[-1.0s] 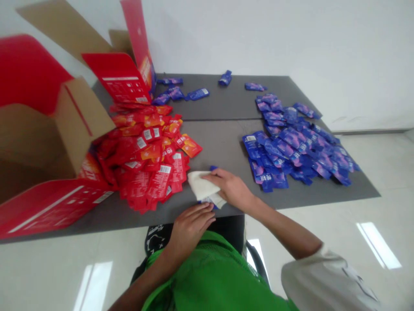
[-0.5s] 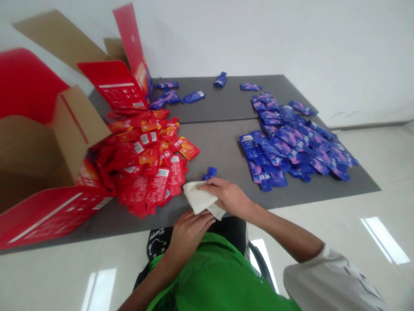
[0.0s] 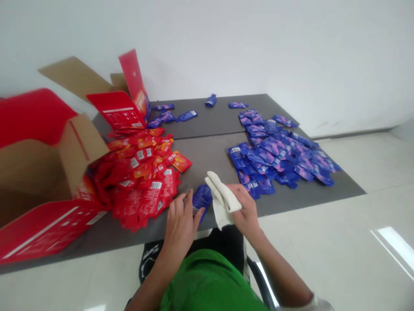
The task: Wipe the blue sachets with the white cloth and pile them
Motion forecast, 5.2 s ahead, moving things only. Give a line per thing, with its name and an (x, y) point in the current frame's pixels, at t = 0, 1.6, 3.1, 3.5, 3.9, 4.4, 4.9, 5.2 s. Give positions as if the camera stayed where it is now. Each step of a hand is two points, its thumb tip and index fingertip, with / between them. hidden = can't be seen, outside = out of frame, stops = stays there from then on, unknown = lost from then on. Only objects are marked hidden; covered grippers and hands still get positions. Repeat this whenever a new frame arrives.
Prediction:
white cloth: (221, 199) (232, 234) hidden (224, 228) (249, 235) (238, 213) (201, 209) (201, 197)
blue sachet: (187, 116) (187, 116) (204, 113) (226, 138) (206, 187) (207, 195) (206, 188) (206, 198)
left hand: (200, 208)/(193, 191) (274, 157)/(277, 154) (208, 118)/(203, 114) (221, 134)/(219, 137) (201, 181)/(199, 170) (206, 214)/(206, 198) (206, 232)/(212, 223) (206, 231)/(211, 223)
right hand: (230, 200)/(222, 187) (239, 238)/(223, 231) unknown

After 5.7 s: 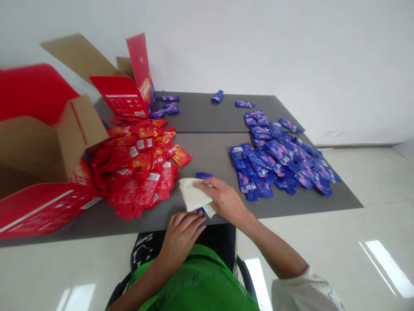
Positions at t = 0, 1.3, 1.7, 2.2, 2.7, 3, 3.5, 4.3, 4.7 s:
white cloth: (195, 195) (196, 183) (195, 201) (195, 201) (193, 202) (202, 168) (200, 170) (234, 213) (240, 236)
blue sachet: (202, 192) (198, 197) (203, 182) (203, 181) (203, 181) (201, 189) (201, 190) (205, 182) (215, 170)
left hand: (202, 225)/(206, 218) (202, 224)/(206, 218) (202, 224)/(206, 218) (202, 225)/(206, 219) (202, 225)/(207, 218) (203, 224)/(206, 219) (202, 224)/(206, 220) (201, 191)/(203, 187) (208, 174)/(207, 175)
right hand: (210, 194)/(195, 185) (206, 183)/(194, 177) (206, 195)/(192, 189) (207, 196)/(192, 189) (207, 197)/(192, 190) (212, 172)/(200, 163) (210, 175)/(199, 167) (233, 213)/(228, 212) (243, 236)/(227, 227)

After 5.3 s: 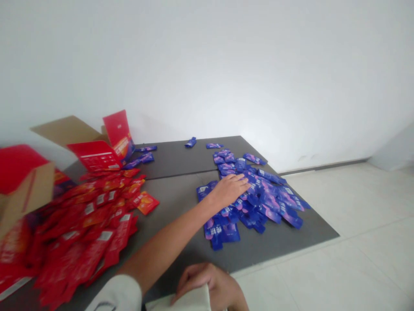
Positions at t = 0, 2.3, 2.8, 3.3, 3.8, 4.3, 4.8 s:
white cloth: (186, 301) hidden hidden (183, 289) (186, 299) (190, 243) (143, 265)
blue sachet: (214, 146) (216, 146) (208, 153) (190, 168) (153, 248) (152, 246) (152, 236)
left hand: (242, 189)/(249, 186) (214, 151)/(213, 146) unknown

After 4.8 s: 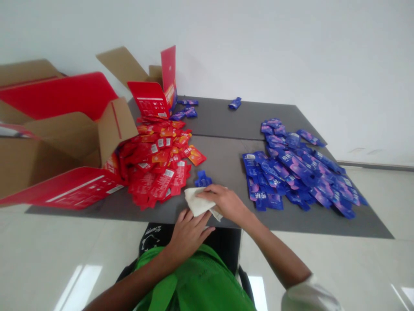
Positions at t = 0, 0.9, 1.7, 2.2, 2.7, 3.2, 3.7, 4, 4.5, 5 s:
white cloth: (200, 202) (202, 187) (203, 204) (203, 193) (214, 178) (229, 218) (236, 224) (236, 227) (241, 234) (240, 233)
blue sachet: (203, 184) (204, 190) (204, 185) (204, 185) (205, 191) (205, 192) (215, 197) (220, 195) (221, 178) (315, 149)
left hand: (213, 226)/(211, 212) (213, 226)/(212, 211) (211, 226)/(210, 215) (212, 226)/(211, 213) (211, 215)/(211, 199) (197, 191)/(212, 184) (202, 186)/(210, 184) (196, 192)/(207, 187) (210, 185)/(206, 193) (303, 148)/(303, 149)
right hand: (208, 200)/(196, 195) (214, 186)/(200, 178) (213, 203)/(201, 198) (215, 194)/(201, 185) (221, 178)/(211, 168) (230, 216)/(225, 209) (234, 220)/(231, 216) (235, 222)/(232, 218) (238, 231)/(235, 226) (243, 242)/(233, 229)

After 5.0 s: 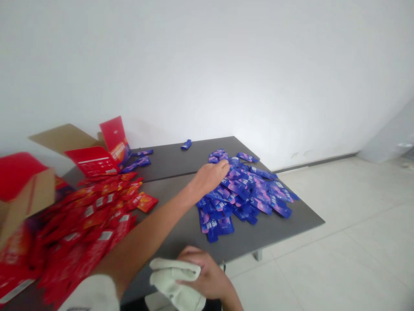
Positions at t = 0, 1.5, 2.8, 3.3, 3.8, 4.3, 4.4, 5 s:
white cloth: (176, 282) (179, 276) hidden hidden (173, 279) (183, 285) (183, 275) (154, 250)
blue sachet: (144, 162) (144, 162) (145, 160) (157, 170) (178, 187) (164, 238) (163, 238) (163, 230)
left hand: (223, 170)/(226, 170) (239, 187)/(236, 182) (157, 160)/(152, 158) (167, 156)/(163, 152) (171, 190)/(172, 194) (164, 264)/(170, 252) (166, 274)/(170, 256) (159, 289)/(164, 274)
right hand: (174, 291)/(173, 279) (183, 292)/(170, 282) unknown

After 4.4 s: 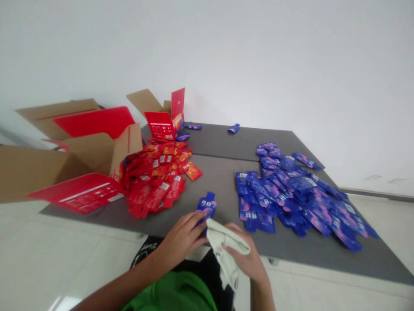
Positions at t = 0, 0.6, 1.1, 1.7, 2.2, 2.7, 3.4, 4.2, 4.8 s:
white cloth: (226, 248) (196, 214) (195, 222) (198, 212) (196, 223) (192, 227) (195, 225) (227, 232) (225, 247)
blue sachet: (206, 208) (201, 197) (198, 197) (197, 201) (199, 197) (198, 198) (198, 199) (205, 210) (272, 182)
left hand: (204, 237)/(209, 225) (199, 245)/(203, 235) (198, 246)/(200, 240) (198, 245)/(201, 238) (198, 246)/(200, 240) (198, 245)/(199, 242) (197, 245)/(199, 241) (210, 209)/(206, 193) (251, 177)/(253, 177)
right hand: (221, 242)/(218, 241) (205, 210)/(195, 202) (205, 220)/(194, 210) (207, 211)/(197, 202) (207, 222)/(195, 212) (206, 224)/(194, 213) (205, 223)/(194, 212) (232, 235)/(226, 222) (228, 244)/(221, 234)

